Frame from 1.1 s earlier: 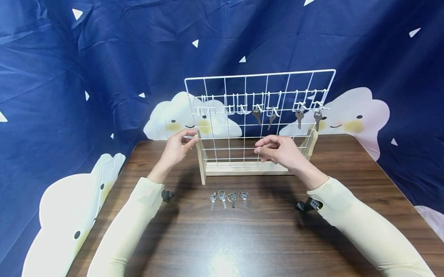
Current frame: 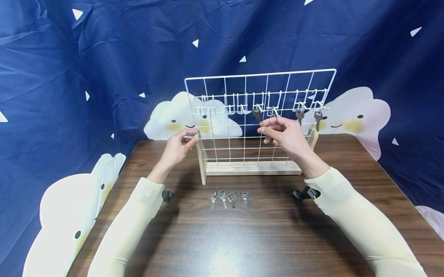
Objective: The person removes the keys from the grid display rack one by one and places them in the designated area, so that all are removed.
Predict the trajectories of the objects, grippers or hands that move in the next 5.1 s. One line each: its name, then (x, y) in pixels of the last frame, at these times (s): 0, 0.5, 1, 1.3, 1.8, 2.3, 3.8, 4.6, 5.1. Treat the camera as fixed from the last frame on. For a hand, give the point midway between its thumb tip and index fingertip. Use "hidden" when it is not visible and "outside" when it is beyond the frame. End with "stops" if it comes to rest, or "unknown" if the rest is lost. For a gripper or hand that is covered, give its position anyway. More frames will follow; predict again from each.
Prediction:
silver key with ring: (257, 115) (257, 115) (257, 115) (256, 114) (255, 115) (254, 116) (258, 122) (260, 124) (260, 133)
right hand: (265, 128) (266, 120) (264, 117) (263, 117) (261, 115) (260, 116) (265, 122) (268, 125) (266, 132)

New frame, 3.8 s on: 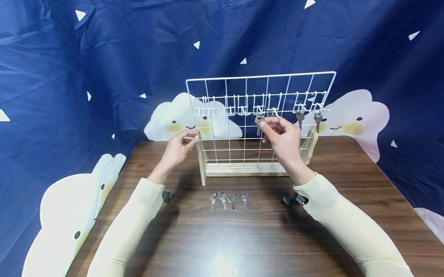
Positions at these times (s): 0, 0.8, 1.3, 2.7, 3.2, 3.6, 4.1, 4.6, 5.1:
silver key with ring: (259, 123) (261, 125) (260, 134) (255, 163) (254, 170) (254, 175) (254, 181) (254, 188) (253, 192)
right hand: (265, 123) (268, 126) (267, 134) (262, 160) (262, 168) (263, 172) (262, 179) (261, 185) (261, 191)

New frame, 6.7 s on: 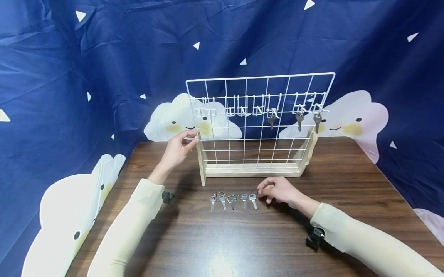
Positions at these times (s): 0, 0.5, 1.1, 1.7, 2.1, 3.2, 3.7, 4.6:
right hand: (264, 191) (264, 184) (266, 173) (269, 161) (272, 152) (276, 132) (278, 124) (275, 124)

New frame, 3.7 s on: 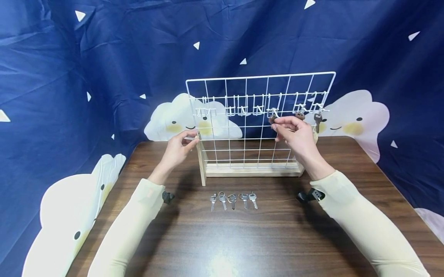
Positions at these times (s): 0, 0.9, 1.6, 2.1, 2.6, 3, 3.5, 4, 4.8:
silver key with ring: (272, 120) (271, 121) (268, 123) (268, 123) (273, 125) (275, 128) (276, 131) (275, 136) (270, 152)
right hand: (279, 124) (275, 124) (275, 122) (276, 123) (281, 127) (282, 128) (285, 130) (283, 136) (278, 151)

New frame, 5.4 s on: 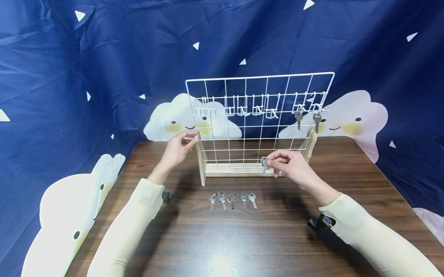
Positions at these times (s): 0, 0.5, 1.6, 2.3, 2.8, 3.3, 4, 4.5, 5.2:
silver key with ring: (264, 163) (263, 171) (260, 188) (261, 195) (261, 197) stops
right hand: (272, 162) (270, 168) (268, 188) (268, 193) (270, 195) (271, 195) (271, 190) (273, 183) (277, 174)

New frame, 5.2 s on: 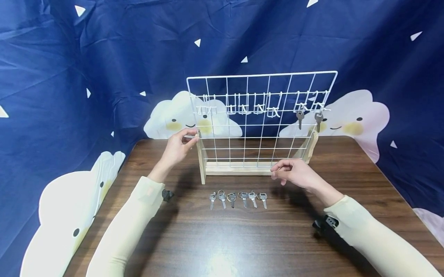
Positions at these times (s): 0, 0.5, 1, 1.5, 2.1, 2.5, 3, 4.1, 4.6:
right hand: (278, 173) (281, 165) (285, 157) (291, 146) (302, 133) (307, 124) (307, 119) stops

